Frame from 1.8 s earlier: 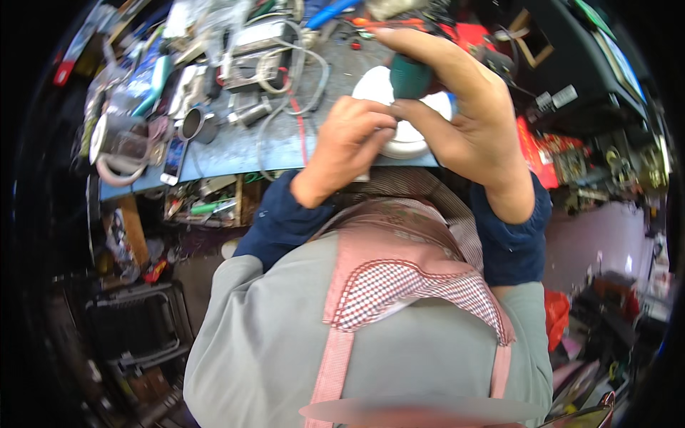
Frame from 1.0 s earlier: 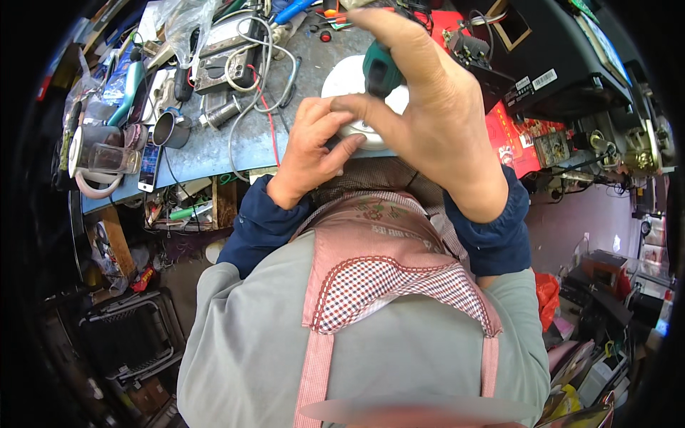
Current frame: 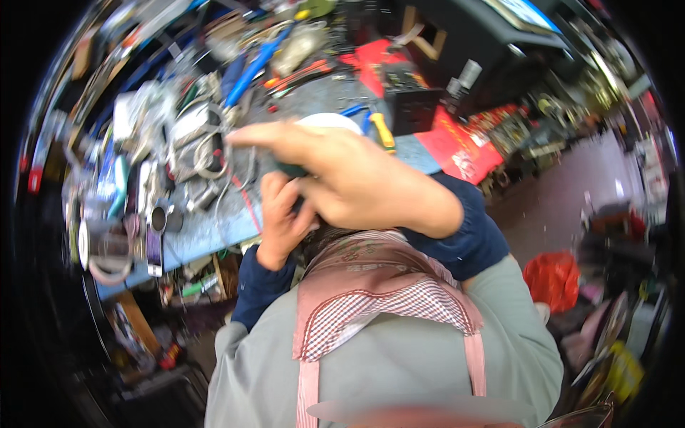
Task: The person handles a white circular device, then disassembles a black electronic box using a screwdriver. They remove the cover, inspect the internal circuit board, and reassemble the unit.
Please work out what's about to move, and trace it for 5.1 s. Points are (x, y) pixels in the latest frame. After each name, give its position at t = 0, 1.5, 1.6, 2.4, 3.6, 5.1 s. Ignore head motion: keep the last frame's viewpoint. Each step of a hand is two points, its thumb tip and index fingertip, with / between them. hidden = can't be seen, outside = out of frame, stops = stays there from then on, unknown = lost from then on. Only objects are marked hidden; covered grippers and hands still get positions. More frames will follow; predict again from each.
white round device with black power cord: (326, 126) (333, 120) (332, 120) (332, 129) (348, 173) (272, 168)
green-handled screwdriver: (292, 169) hidden hidden (287, 164) (367, 93) (368, 131)
left hand: (313, 202)/(308, 186) (316, 203)/(310, 185) (316, 205)/(309, 186) (318, 202)/(311, 181) (333, 217)/(327, 180) (273, 163)/(270, 116)
right hand: (291, 185)/(240, 142) (295, 171)/(260, 135) (300, 167)/(261, 133) (295, 172)/(259, 127) (364, 107)/(370, 85) (455, 262)/(462, 265)

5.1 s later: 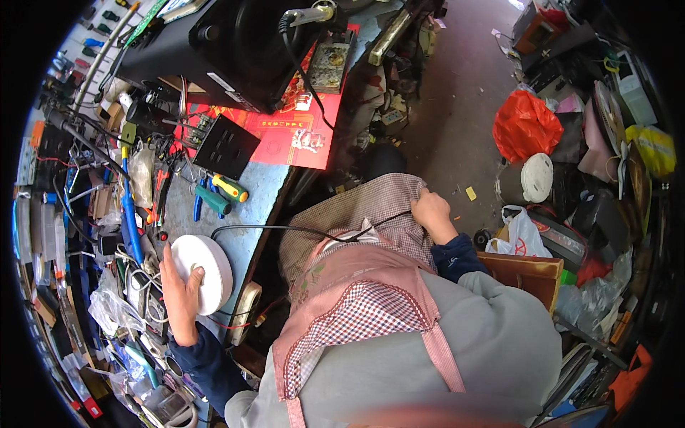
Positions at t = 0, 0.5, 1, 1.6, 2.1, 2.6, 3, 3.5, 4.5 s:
white round device with black power cord: (201, 274) (202, 270) (216, 259) (216, 262) (204, 259) (204, 262) (204, 262) (204, 262) (210, 285)
left hand: (197, 271)/(165, 245) (197, 268)/(165, 243) (213, 261)/(180, 228) (253, 294)/(215, 266) (211, 297)/(203, 263) (276, 300)/(270, 300) (275, 303)/(266, 300) (252, 309)/(256, 318) (237, 316)/(215, 305)
right hand: (413, 200)/(424, 195) (427, 169)/(425, 161) (363, 177)/(348, 170) (282, 227)/(277, 225) (278, 278)/(274, 277) (267, 283)/(269, 289) (269, 290)/(272, 294) (268, 294)/(278, 300) (231, 279)/(200, 262)

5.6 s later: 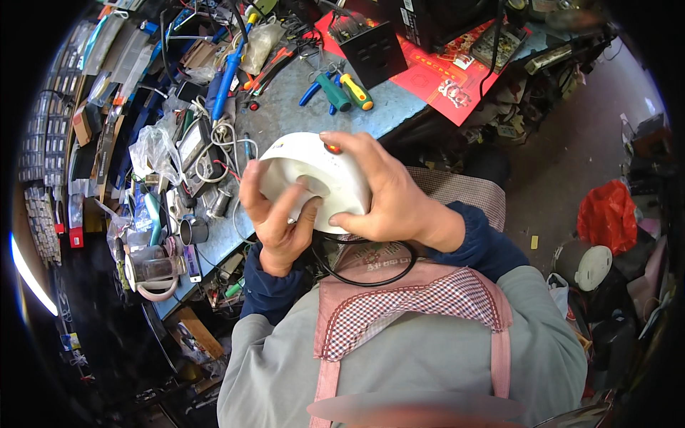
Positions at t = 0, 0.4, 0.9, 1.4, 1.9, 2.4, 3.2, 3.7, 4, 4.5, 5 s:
white round device with black power cord: (314, 182) (312, 178) (313, 181) (275, 170) (286, 165) (286, 165) (284, 165) (284, 166) (287, 166) (289, 162) (291, 160)
left hand: (317, 197)/(286, 177) (315, 180)/(263, 155) (316, 181)/(273, 161) (283, 162)/(258, 146) (288, 155)/(261, 145) (287, 154)/(261, 146) (286, 154)/(259, 146) (285, 157)/(259, 147) (285, 158)/(260, 151) (288, 153)/(263, 148) (291, 151)/(265, 146)
right hand: (334, 222)/(327, 130) (336, 210)/(346, 126) (333, 204)/(338, 131) (284, 185)/(280, 111) (292, 169)/(295, 106) (293, 162)/(295, 103) (293, 162)/(292, 105) (293, 163)/(292, 105) (294, 161)/(293, 107) (298, 157)/(295, 110) (300, 156)/(295, 108)

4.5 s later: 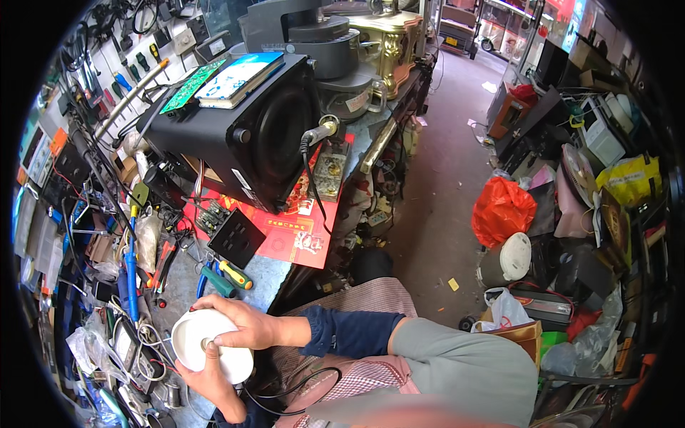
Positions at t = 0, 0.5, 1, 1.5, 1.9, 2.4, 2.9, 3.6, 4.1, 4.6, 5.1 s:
left hand: (207, 341)/(185, 340) (209, 339)/(186, 338) (209, 340)/(186, 339) (210, 340)/(174, 343) (210, 340)/(173, 341) (210, 340)/(173, 341) (214, 341)/(175, 341) (219, 339)/(176, 342) (209, 343)/(172, 345) (265, 385)/(276, 387) (268, 372)/(280, 372)
right hand: (217, 347)/(197, 308) (218, 345)/(197, 306) (219, 344)/(197, 306) (219, 346)/(197, 306) (219, 344)/(198, 305) (218, 343)/(198, 305) (220, 342)/(198, 303) (223, 339)/(200, 301) (221, 333)/(201, 299) stops

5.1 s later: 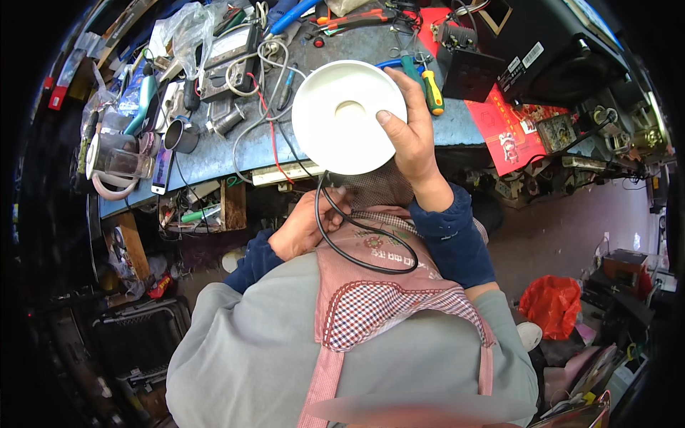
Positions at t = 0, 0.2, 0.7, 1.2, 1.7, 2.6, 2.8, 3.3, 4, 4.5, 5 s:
white round device with black power cord: (349, 117) (349, 118) (330, 120) (325, 132) (390, 183) outside outside outside outside (187, 6) (182, 40)
left hand: (341, 188)/(347, 198) (345, 191)/(344, 201) (326, 174)/(314, 165) (331, 201)/(326, 192) (352, 200)/(383, 160) (153, 18)/outside (114, 31)/outside outside outside (156, 7)/(173, 9) (167, 18)/(157, 20)
right hand: (378, 115)/(387, 73) (379, 115)/(386, 74) (359, 122)/(373, 77) (366, 127)/(369, 85) (466, 207)/(463, 150) (457, 247)/(451, 234) (468, 246)/(463, 228) (497, 289)/(502, 254) (434, 246)/(430, 225) (384, 214)/(364, 199) (344, 147)/(323, 130)

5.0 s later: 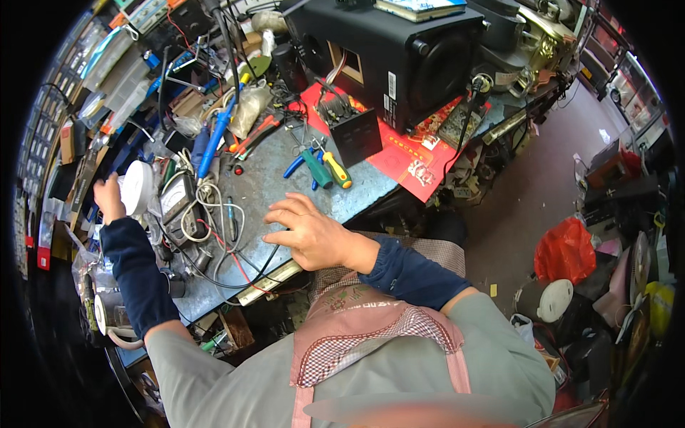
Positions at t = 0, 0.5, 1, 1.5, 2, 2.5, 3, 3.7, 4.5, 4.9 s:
green-handled screwdriver: (316, 168) (316, 168) (316, 168) (316, 168) (316, 168) (316, 168) (316, 168) (316, 168) (305, 180) (277, 171)
yellow and green screwdriver: (337, 169) (337, 169) (337, 169) (337, 169) (337, 169) (337, 169) (337, 169) (337, 169) (319, 177) hidden
left hand: (116, 171)/(108, 174) (387, 277)/(393, 264) (388, 243)/(393, 229) (366, 242)/(346, 218) (411, 237)/(410, 239) (422, 214)/(422, 219) (368, 249)/(388, 243) (425, 233)/(427, 218) (319, 192)/(302, 164) (350, 155)/(324, 121)
right hand: (295, 244)/(272, 239) (361, 262)/(361, 247) (466, 248)/(485, 241) (460, 248)/(475, 246) (461, 248)/(475, 246) (465, 238)/(475, 241) (453, 228)/(443, 217) (471, 273)/(463, 276) (442, 211)/(446, 211) (447, 215)/(449, 211)

